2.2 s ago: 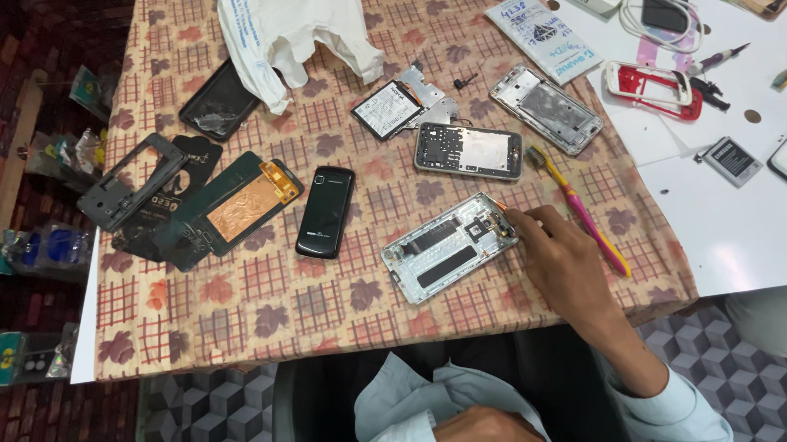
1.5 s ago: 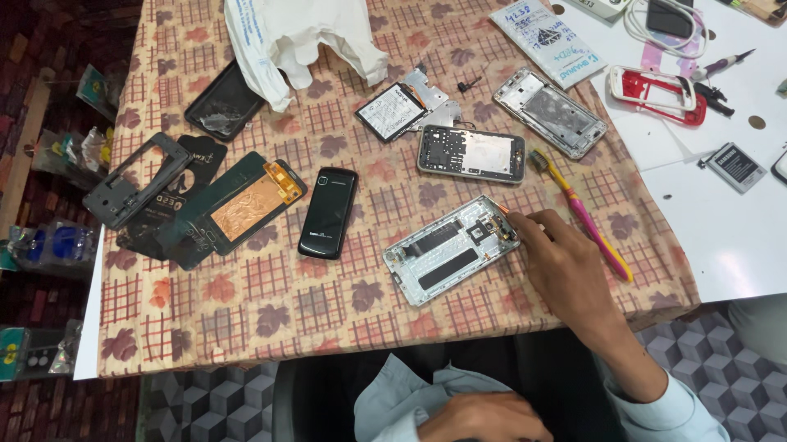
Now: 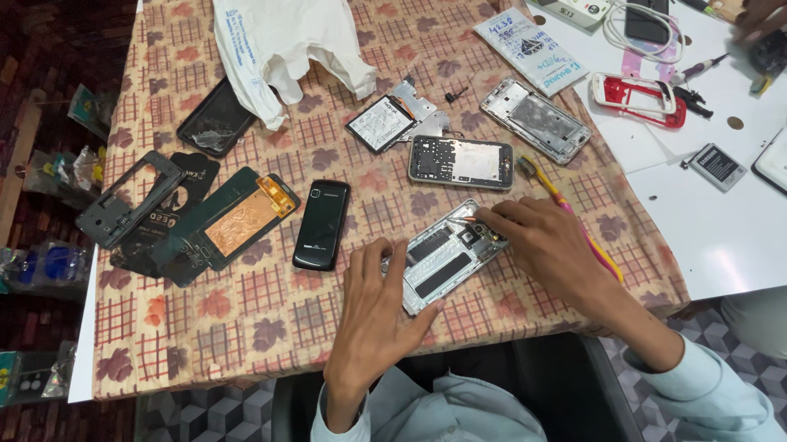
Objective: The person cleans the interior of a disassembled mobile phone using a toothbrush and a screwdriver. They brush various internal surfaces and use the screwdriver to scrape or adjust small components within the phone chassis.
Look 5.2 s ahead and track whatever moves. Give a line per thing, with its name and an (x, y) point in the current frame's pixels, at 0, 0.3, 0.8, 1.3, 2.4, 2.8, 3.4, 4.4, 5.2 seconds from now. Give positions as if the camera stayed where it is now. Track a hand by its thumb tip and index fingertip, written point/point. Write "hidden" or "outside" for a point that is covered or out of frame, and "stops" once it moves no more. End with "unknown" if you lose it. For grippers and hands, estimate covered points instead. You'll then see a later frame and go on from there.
silver phone chassis with two black strips: (443, 257) (445, 252) (471, 261) (457, 256) stops
black and orange screwdriver: (502, 225) (535, 231) (520, 250) (532, 253) (559, 302) (533, 328) (514, 339) (509, 327) (549, 322)
left hand: (438, 306)/(400, 243) (454, 306)/(397, 242) (505, 367)/(454, 282) (457, 319)/(434, 259) (445, 277)/(426, 235) (465, 312)/(474, 297) (452, 328)/(449, 318) (440, 305)/(449, 303) (406, 273)/(396, 276)
right hand: (520, 241)/(483, 210) (528, 241)/(523, 212) (521, 257)/(513, 232) (518, 260)/(513, 237) (546, 305)/(551, 286) (516, 337)/(521, 312) (519, 347)/(527, 327) (509, 331)/(512, 315) (540, 321)/(552, 305)

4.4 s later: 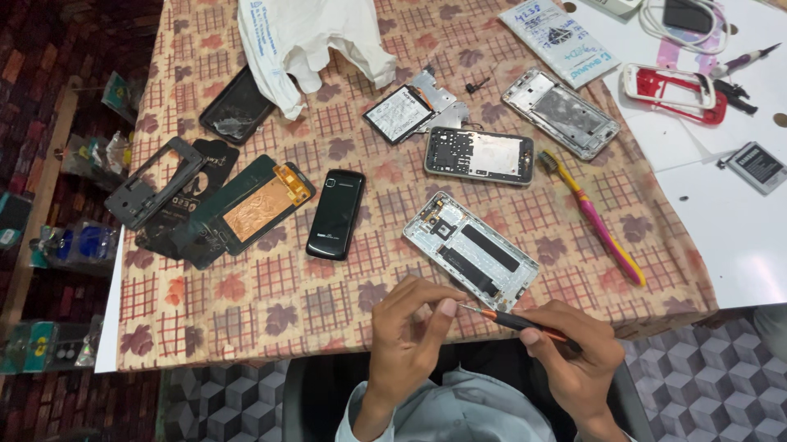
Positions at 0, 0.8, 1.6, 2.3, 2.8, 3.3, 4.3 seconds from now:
black and orange screwdriver: (521, 324) (564, 321) (567, 315) (571, 328) (562, 329) (550, 319) (539, 315)
left hand: (451, 299)/(460, 298) (417, 267)/(407, 269) (468, 281)/(436, 215) (463, 281)/(432, 212) (466, 280)/(427, 218) stops
right hand: (521, 328)/(525, 312) (555, 319)/(567, 304) (562, 319)/(566, 307) (565, 326)/(566, 313) (560, 330)/(561, 317) (547, 313)/(545, 311) (538, 309)/(536, 311)

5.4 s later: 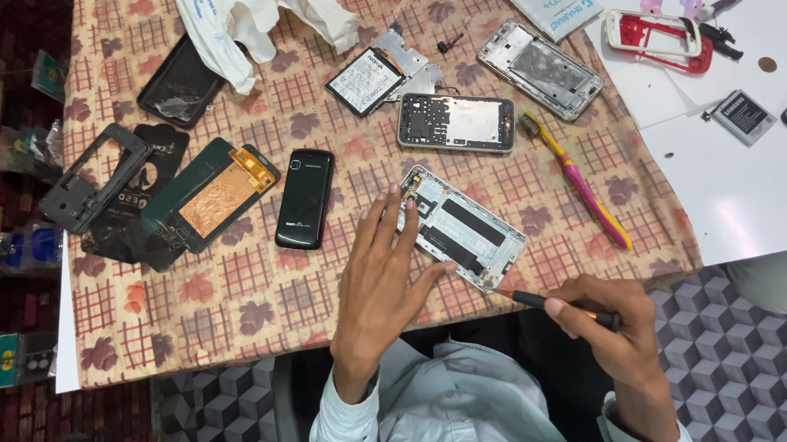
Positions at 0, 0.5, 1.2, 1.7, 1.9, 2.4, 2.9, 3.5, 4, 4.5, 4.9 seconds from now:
black and orange screwdriver: (553, 306) (553, 302) (549, 300) (540, 294) (559, 311) (540, 303) (554, 303) (543, 298) (645, 270) (589, 261) (583, 265)
left hand: (449, 264)/(407, 204) (449, 263)/(408, 203) (449, 263)/(408, 204) (450, 261)/(409, 203) (449, 260)/(409, 203) (449, 262)/(410, 203) (448, 261)/(411, 204) (449, 263)/(413, 204) (459, 265)/(413, 209) (489, 283)/(438, 214) (493, 285)/(458, 221)
right hand: (553, 302)/(550, 304) (552, 297)/(548, 298) (551, 298)/(548, 300) (542, 291)/(539, 297) (558, 306)/(555, 310) (543, 300)/(539, 300) (554, 302)/(553, 302) (547, 296)/(543, 298) (645, 271)/(644, 270) (591, 259)/(588, 242) (583, 265)/(579, 244)

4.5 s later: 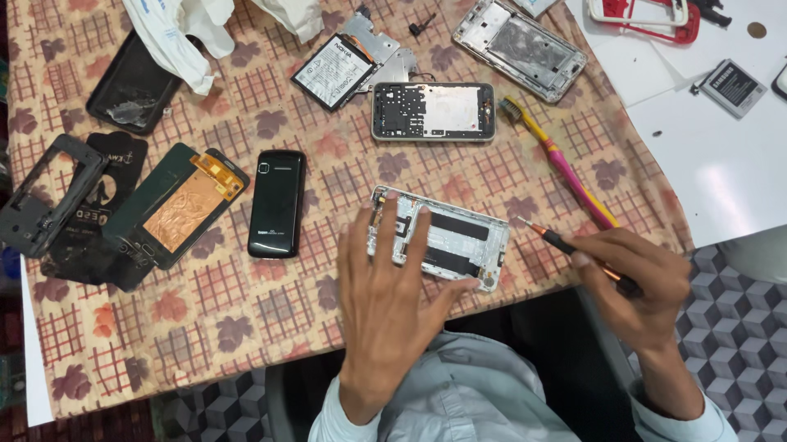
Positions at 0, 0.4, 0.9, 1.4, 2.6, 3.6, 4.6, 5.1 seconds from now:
black and orange screwdriver: (578, 255) (572, 259) (565, 260) (535, 256) (540, 297) (614, 134) (618, 153) (618, 153)
yellow and pink toothbrush: (562, 165) (562, 165) (562, 165) (562, 165) (562, 165) (562, 165) (529, 229) (516, 230)
left hand: (476, 285)/(420, 215) (480, 285)/(441, 219) (481, 284)/(441, 219) (479, 286)/(442, 221) (487, 303)/(464, 246) (397, 284)/(411, 246) (429, 277)/(390, 196) (444, 276)/(375, 182)
right hand: (580, 253)/(577, 236) (572, 259)/(568, 237) (567, 259)/(563, 241) (537, 272)/(531, 251) (535, 310)/(537, 301) (612, 142)/(618, 112) (491, 271)/(501, 192) (485, 294)/(491, 206)

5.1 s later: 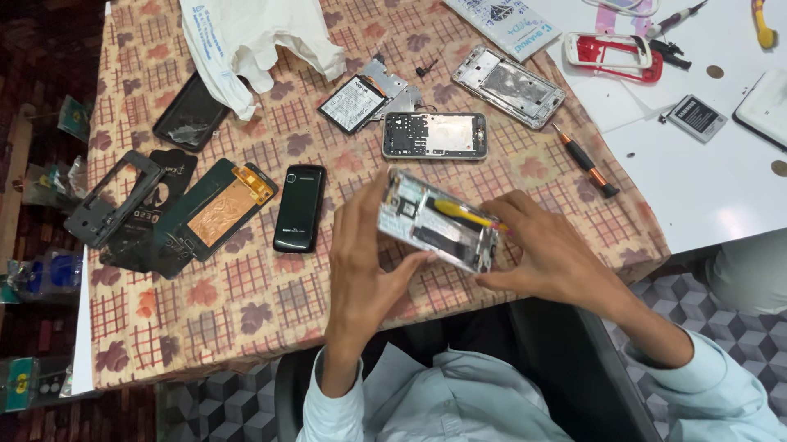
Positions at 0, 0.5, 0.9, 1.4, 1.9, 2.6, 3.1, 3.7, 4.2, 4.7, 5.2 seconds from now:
silver phone chassis with two black strips: (438, 222) (433, 157) (456, 217) (362, 229) (325, 230) (331, 217) (328, 203) (345, 205) (354, 204) (358, 202) (386, 200)
yellow and pink toothbrush: (507, 228) (455, 270) (482, 233) (461, 272) (433, 279) (426, 264) (418, 258) (429, 251) (431, 239) (435, 238) (443, 227)
left hand: (439, 257)/(381, 167) (463, 173)/(411, 88) (456, 239)/(463, 145) (358, 228)/(333, 159) (310, 236)/(296, 174) (316, 213)/(302, 161) (299, 191)/(318, 147) (318, 201)/(332, 151) (325, 206)/(334, 149) (330, 200)/(351, 148) (363, 188)/(356, 150)
right hand: (478, 282)/(482, 204) (443, 239)/(430, 232) (502, 155)/(452, 185) (464, 266)/(457, 254) (432, 270)/(415, 264) (423, 254)/(409, 252) (416, 254)/(408, 240) (421, 248)/(420, 237) (428, 232)/(425, 220) (430, 231)/(427, 220) (439, 217)/(436, 208)

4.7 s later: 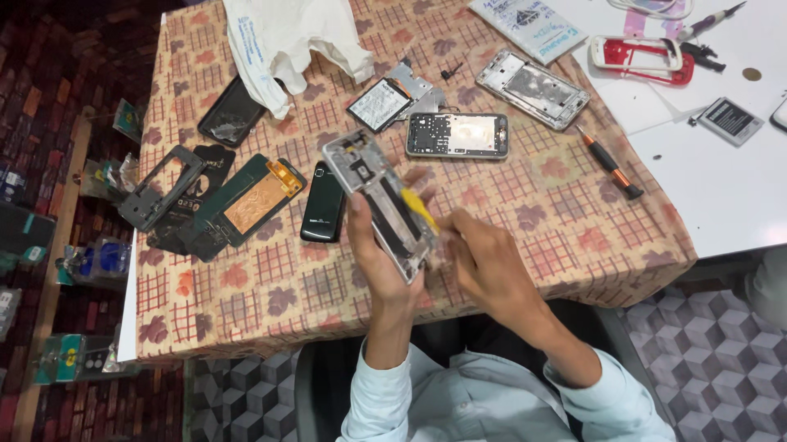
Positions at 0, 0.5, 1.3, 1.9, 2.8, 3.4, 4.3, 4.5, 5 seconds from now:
silver phone chassis with two black strips: (380, 205) (407, 206) (385, 229) (392, 223) (407, 203) (437, 216) (452, 235) (430, 237) (450, 241)
yellow and pink toothbrush: (453, 243) (461, 234) (485, 268) (485, 260) (490, 245) (485, 201) (503, 166) (531, 157) (514, 171)
left hand: (354, 202)/(375, 157) (385, 193)/(381, 160) (351, 234)/(370, 193) (362, 225)/(379, 183) (370, 197)/(408, 159) (406, 210)/(438, 183) (412, 214)/(477, 212) (389, 217)/(462, 203) (409, 219)/(474, 221)
right hand: (448, 237)/(445, 226) (458, 225)/(455, 217) (479, 273)/(465, 252) (487, 275)/(463, 244) (486, 244)/(472, 223) (480, 207)/(471, 185) (488, 171)/(468, 161) (518, 158)/(493, 148) (503, 176)/(475, 166)

